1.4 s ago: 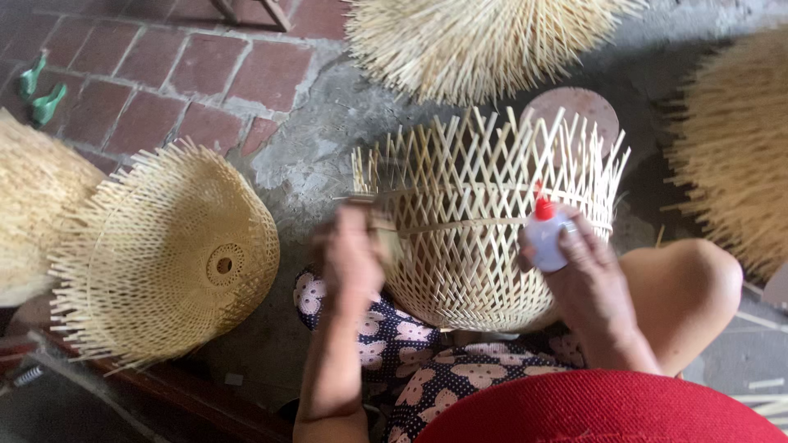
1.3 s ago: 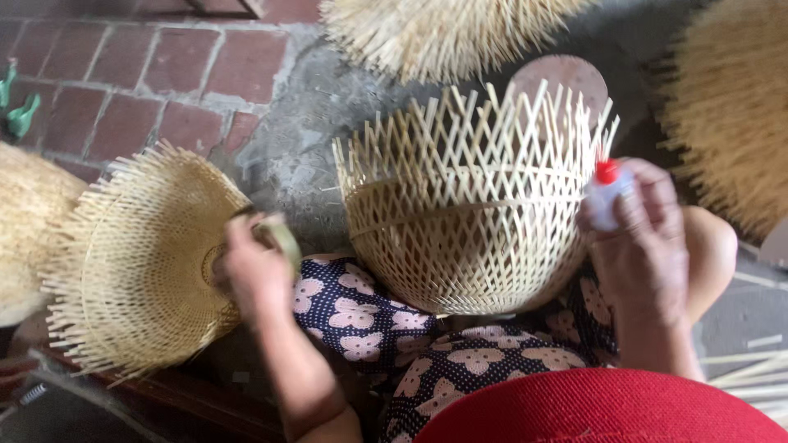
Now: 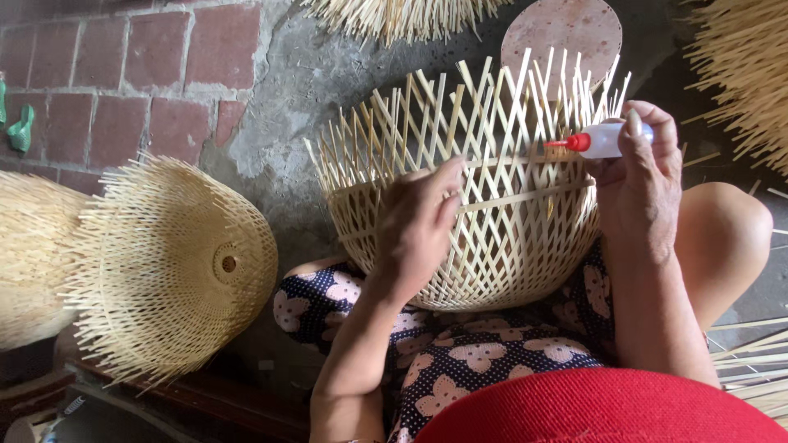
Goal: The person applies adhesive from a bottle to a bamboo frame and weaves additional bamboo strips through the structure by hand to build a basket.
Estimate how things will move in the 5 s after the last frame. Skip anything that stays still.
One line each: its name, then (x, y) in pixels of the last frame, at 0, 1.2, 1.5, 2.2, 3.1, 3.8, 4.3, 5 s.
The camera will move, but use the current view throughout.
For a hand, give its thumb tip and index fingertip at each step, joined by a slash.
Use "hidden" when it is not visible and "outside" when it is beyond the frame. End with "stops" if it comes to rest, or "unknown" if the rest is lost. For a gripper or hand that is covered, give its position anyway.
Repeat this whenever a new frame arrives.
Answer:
white glue bottle with red nozzle: (602, 140) (600, 151) (600, 155) (578, 153) (579, 152) outside (694, 293) hidden
rounded woven bamboo basket: (468, 203) (496, 189) (496, 190) (497, 187) (496, 190) (486, 176) (494, 183) (487, 198)
thin bamboo hoop: (480, 204) (501, 205) (500, 206) (501, 205) (500, 206) (513, 182) (521, 169) (507, 179)
left hand: (454, 192)/(451, 164) (489, 175)/(502, 158) (482, 174)/(501, 158) (488, 172)/(503, 163) (484, 174)/(498, 162) (486, 201)/(468, 152) (466, 186)/(448, 154) (529, 186)/(506, 155)
right hand: (636, 122)/(634, 116) (611, 139)/(625, 126) (589, 143)/(611, 131) (548, 160)/(579, 129) (550, 156)/(579, 132) (728, 222)/(755, 215) (689, 277)/(718, 277) outside

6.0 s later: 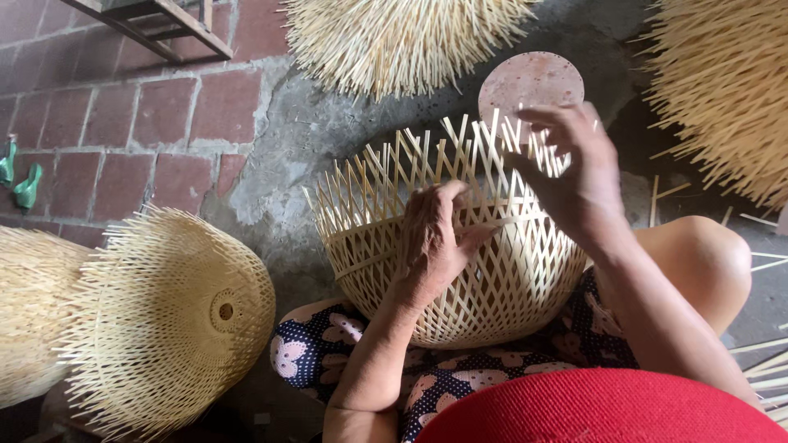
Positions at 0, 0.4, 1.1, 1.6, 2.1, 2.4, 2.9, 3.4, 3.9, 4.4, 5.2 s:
rounded woven bamboo basket: (456, 246) (452, 247) (447, 239) (458, 240) (516, 137) (527, 118) (519, 115) (513, 94) (518, 100) stops
slatted wooden basket mold: hidden hidden hidden hidden (521, 176) (529, 140) (518, 122) (507, 83) (516, 61) stops
thin bamboo hoop: (474, 228) (463, 233) (450, 245) (463, 243) (516, 24) (529, 2) (528, 12) (516, 235) (279, 140) (326, 180) (326, 180)
short bamboo locking pin: hidden hidden hidden hidden (503, 233) (519, 193) (516, 127) (501, 76) (508, 63) (505, 65) (454, 50)
left hand: (498, 229)/(465, 192) (489, 233)/(457, 176) (292, 241)/(285, 240) (346, 236)/(355, 232) (378, 157)/(400, 149) (391, 145)/(414, 141) (396, 127)/(422, 122) (392, 93)/(416, 89) (299, 139)/(293, 125) (305, 238)/(305, 233) (455, 45)/(456, 47)
right hand: (506, 170)/(509, 129) (540, 209)/(550, 204) (594, 198)/(586, 201) (550, 205)/(527, 204) (611, 80)/(592, 91) (621, 61)/(604, 76) (609, 78)/(599, 93) (641, 59)/(616, 91) outside (480, 52)/(489, 48) (475, 46)/(486, 33)

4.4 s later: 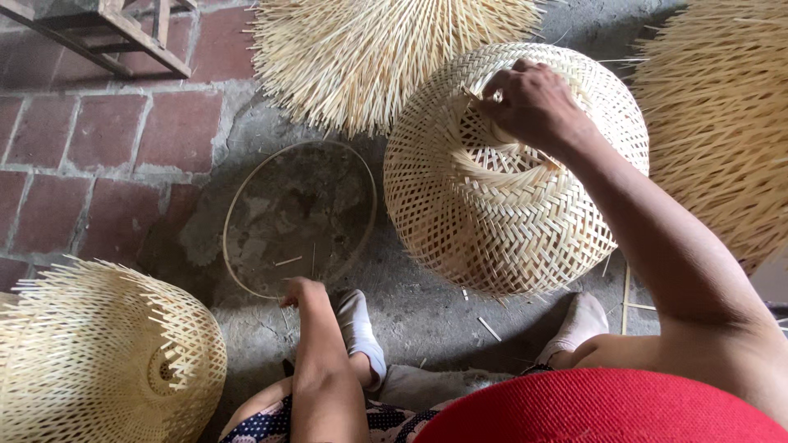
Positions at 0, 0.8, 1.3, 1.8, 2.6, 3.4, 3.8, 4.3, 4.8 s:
rounded woven bamboo basket: (515, 172) (515, 172) (515, 172) (515, 172) (501, 160) (518, 174) (515, 165) (518, 157) (528, 157)
short bamboo locking pin: (505, 126) (449, 99) (420, 85) (495, 68) (642, 163) (660, 170) (657, 165) (677, 155) (699, 135)
left hand: (277, 275)/(278, 268) (451, 98)/(452, 99) (390, 65)/(399, 69) (455, 134)/(460, 118) (371, 172)/(389, 169) (389, 170)/(405, 159) (381, 163)/(404, 155) (368, 172)/(390, 167) (488, 120)/(475, 106)
right hand: (479, 109)/(488, 102) (473, 99)/(485, 83) (464, 98)/(469, 83) (474, 104)/(451, 68) (629, 142)/(610, 164) (648, 154)/(635, 164) (645, 155)/(632, 153) (668, 137)/(648, 141) (678, 125)/(664, 129)

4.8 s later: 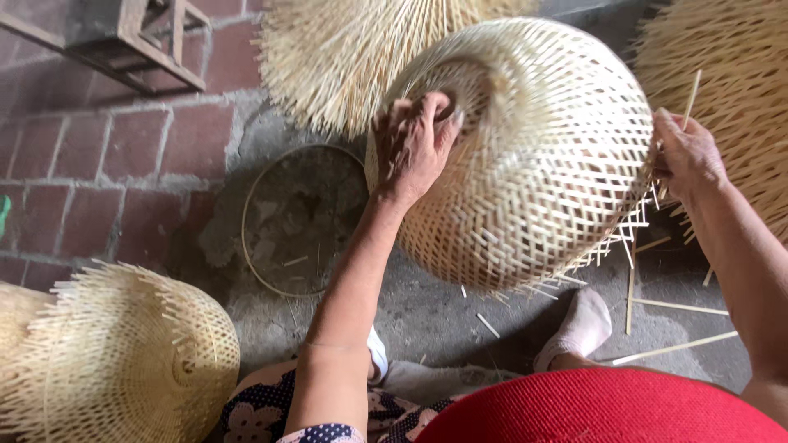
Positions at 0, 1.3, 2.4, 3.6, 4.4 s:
rounded woven bamboo basket: (511, 154) (91, 312) (60, 366) (113, 359) (95, 361)
short bamboo locking pin: (685, 123) hidden (138, 221) (206, 266) (256, 94)
left hand: (458, 117)/(445, 105) (148, 408)/(156, 381) outside outside (71, 427)/(36, 427)
right hand: (661, 115)/(650, 120) (310, 146)/(314, 154) (148, 244)/(155, 245) (205, 278)/(190, 271) (256, 115)/(256, 119)

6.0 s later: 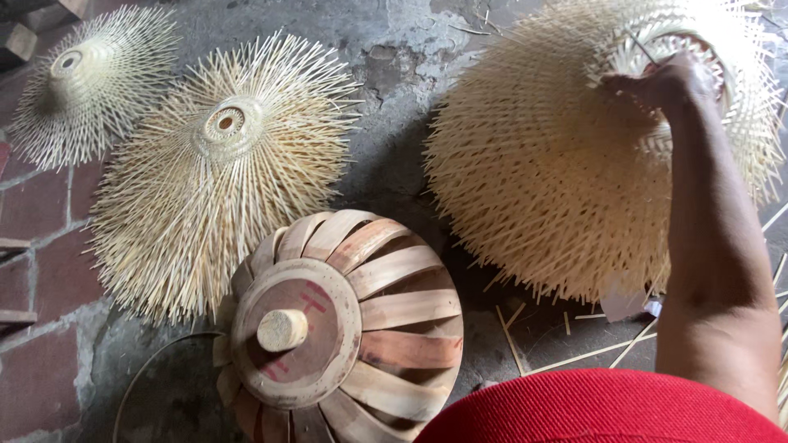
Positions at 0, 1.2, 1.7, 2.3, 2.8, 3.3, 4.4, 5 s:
short bamboo locking pin: (648, 54) (242, 265) (360, 401) outside (559, 324) hidden hidden hidden
flared woven bamboo frame with long loose ends: (603, 141) (88, 251) outside outside outside outside outside outside
thin bamboo weaving strip: hidden hidden hidden hidden (567, 328) (515, 288) hidden hidden
left hand: outside/(272, 413) outside outside outside outside outside outside outside
right hand: (612, 79)/(658, 85) (205, 137)/(92, 61) outside outside (550, 335)/(538, 326) (524, 318)/(537, 298) outside outside

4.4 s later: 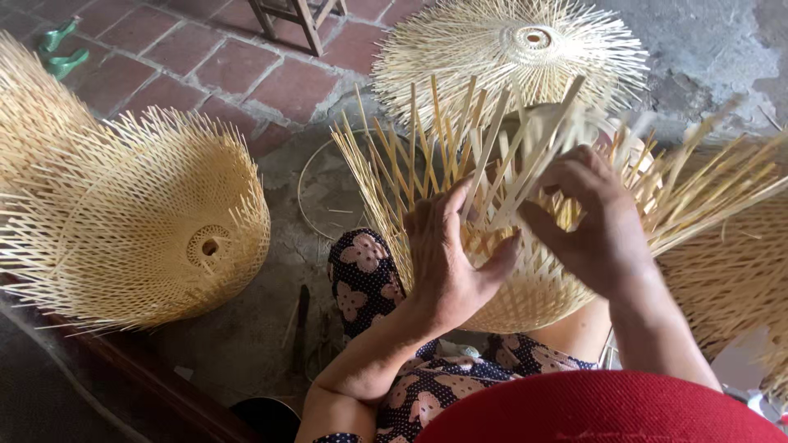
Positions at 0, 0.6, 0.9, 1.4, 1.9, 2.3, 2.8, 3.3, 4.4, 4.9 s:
flared woven bamboo frame with long loose ends: (517, 234) (517, 241) (516, 237) (517, 234) (499, 236) (498, 236) (514, 247) (522, 249) (508, 240) (507, 242)
thin bamboo weaving strip: hidden hidden hidden hidden (515, 204) (507, 199) (539, 215) (555, 253) (539, 243) (623, 217)
left hand: (509, 241)/(467, 181) (498, 232)/(476, 189) (500, 228)/(476, 202) (504, 218)/(483, 204) (479, 209)/(464, 174) (470, 206)/(457, 188) (499, 228)/(481, 198) (509, 240)/(500, 233) (504, 232)/(485, 227) (477, 213)/(453, 173)
right hand: (522, 210)/(534, 191) (518, 207)/(534, 177) (541, 201)/(544, 182) (515, 210)/(525, 175) (480, 195)/(479, 153) (513, 185)/(515, 184) (536, 209)/(545, 209) (516, 210)/(515, 177) (489, 209)/(488, 155) (549, 222)/(561, 222)

